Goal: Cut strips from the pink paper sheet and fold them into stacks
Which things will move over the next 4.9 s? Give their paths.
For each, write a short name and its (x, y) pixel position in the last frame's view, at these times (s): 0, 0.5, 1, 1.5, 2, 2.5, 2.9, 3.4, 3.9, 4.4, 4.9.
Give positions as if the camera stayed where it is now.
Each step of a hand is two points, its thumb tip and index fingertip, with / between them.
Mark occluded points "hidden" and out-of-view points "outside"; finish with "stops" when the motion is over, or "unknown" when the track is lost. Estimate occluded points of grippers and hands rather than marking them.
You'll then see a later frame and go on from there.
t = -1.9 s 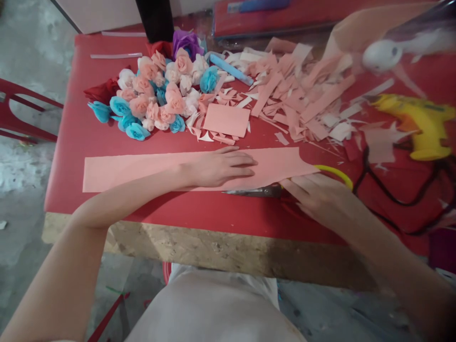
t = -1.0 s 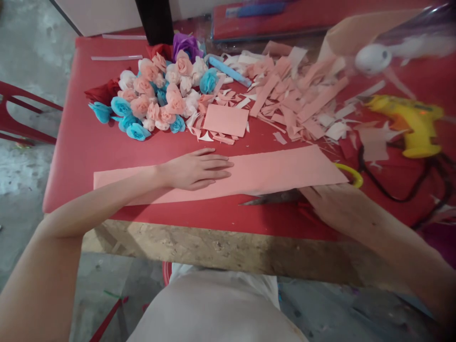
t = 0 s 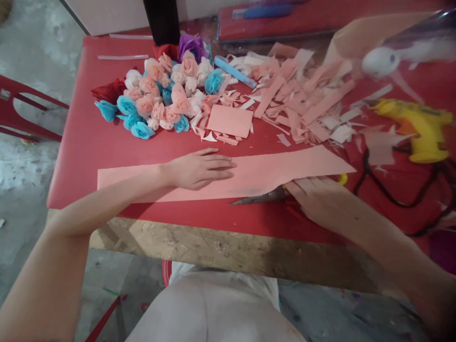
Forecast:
scissors with yellow and red handles: (279, 194) (276, 194) (272, 195) (268, 195) (267, 198) (276, 199) (287, 200) (275, 199) (273, 200) (260, 199) (253, 201)
long pink paper sheet: (224, 177) (228, 177) (227, 177) (228, 176) (228, 176) (236, 178) (244, 176) (240, 177) (236, 177) stops
left hand: (212, 179)/(232, 177) (212, 178)/(233, 177) (212, 178)/(233, 177) (212, 178)/(233, 177) (212, 179)/(233, 177) (217, 183)/(239, 180) (214, 187)/(234, 182) stops

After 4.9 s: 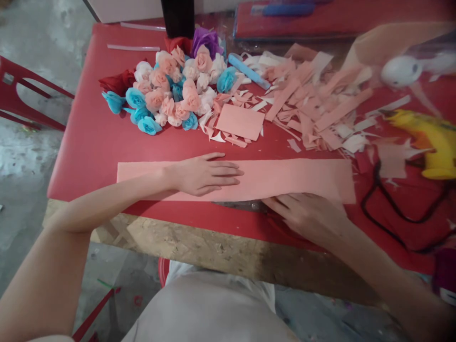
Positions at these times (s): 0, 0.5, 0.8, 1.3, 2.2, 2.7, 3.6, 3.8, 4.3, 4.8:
scissors with yellow and red handles: (258, 205) (280, 209) (285, 211) (287, 210) (272, 208) (271, 208) (250, 205) (250, 207) (256, 206) (277, 212)
long pink paper sheet: (241, 181) (252, 182) (250, 181) (248, 181) (246, 182) (245, 181) (245, 179) (245, 180) (251, 180) (263, 182)
right hand: (281, 203)/(260, 195) (301, 208)/(279, 198) (301, 213)/(283, 198) (306, 211)/(289, 200) (286, 201)/(276, 198) (292, 208)/(277, 202) (263, 203)/(253, 195) (270, 205)/(255, 197) (276, 207)/(259, 199) (300, 213)/(279, 203)

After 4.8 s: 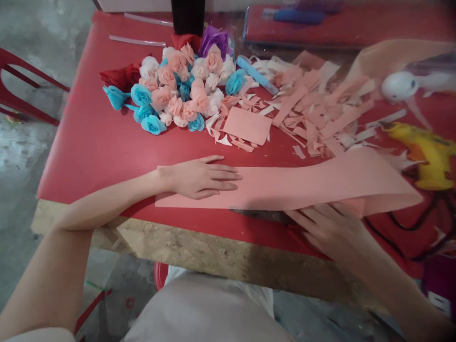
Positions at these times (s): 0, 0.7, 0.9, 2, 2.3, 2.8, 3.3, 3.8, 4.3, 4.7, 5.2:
scissors with yellow and red handles: (279, 217) (282, 216) (282, 215) (264, 214) (272, 214) (256, 211) (248, 210) (247, 214) (268, 216) (281, 217) (264, 213)
long pink paper sheet: (271, 188) (271, 188) (271, 188) (266, 186) (266, 185) (264, 184) (263, 183) (265, 185) (287, 187) (294, 186) (295, 185)
right hand: (303, 219)/(282, 208) (303, 221)/(288, 208) (300, 220)/(286, 207) (286, 215)/(269, 209) (286, 217)/(274, 201) (269, 213)/(259, 201) (261, 211)/(252, 202) (265, 214)/(251, 206) (287, 218)/(271, 210) (292, 221)/(282, 208) (280, 216)/(266, 203)

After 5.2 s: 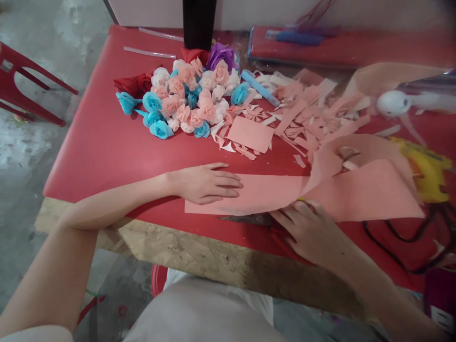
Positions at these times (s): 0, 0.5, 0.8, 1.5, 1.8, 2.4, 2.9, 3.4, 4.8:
scissors with yellow and red handles: (265, 219) (265, 221) (264, 222) (258, 219) (252, 218) (250, 220) (252, 219) (272, 225) (253, 222)
long pink paper sheet: (296, 192) (297, 192) (296, 192) (297, 190) (296, 189) (298, 193) (300, 193) (315, 195) (312, 197)
right hand: (281, 223)/(268, 210) (281, 224)/(267, 213) (286, 221)/(268, 215) (278, 224)/(261, 209) (269, 221)/(253, 206) (272, 219)/(255, 213) (270, 222)/(256, 209) (291, 226)/(276, 218) (274, 224)/(257, 213)

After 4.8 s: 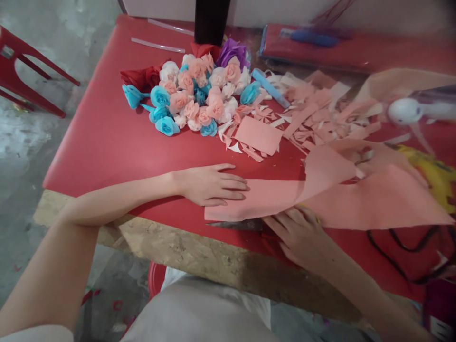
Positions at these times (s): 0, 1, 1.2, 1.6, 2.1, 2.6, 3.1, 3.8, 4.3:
scissors with yellow and red handles: (256, 224) (252, 224) (249, 226) (249, 228) (258, 236) (383, 162) (346, 118) (304, 123) (312, 121)
long pink paper sheet: (321, 202) (320, 202) (319, 203) (319, 203) (321, 203) (285, 214) (246, 201) (248, 209) (248, 209)
pink paper strip: hidden hidden hidden hidden hidden (281, 182) (270, 177) (256, 184) (252, 181)
left hand: (227, 204)/(243, 201) (227, 204)/(242, 202) (227, 205)/(242, 202) (226, 204)/(243, 201) (227, 205)/(244, 200) (227, 201)/(225, 198) (237, 210)/(241, 192) (227, 199)/(229, 195) (227, 198)/(226, 195)
right hand: (278, 227)/(260, 215) (268, 227)/(254, 214) (265, 227)/(250, 215) (271, 226)/(255, 219) (283, 231)/(262, 223) (390, 181)/(383, 156) (350, 128)/(343, 108) (318, 127)/(312, 113) (351, 190)/(340, 174)

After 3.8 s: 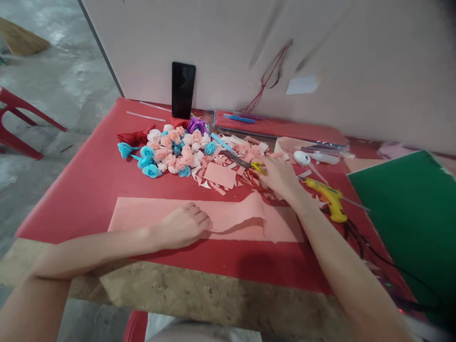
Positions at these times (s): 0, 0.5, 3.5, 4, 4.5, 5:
pink paper strip: (224, 213) (221, 211) (225, 214) (252, 219) (251, 205) (248, 206)
right hand: (257, 170)/(253, 161) (284, 212)/(277, 201) (296, 213)/(304, 197) unknown

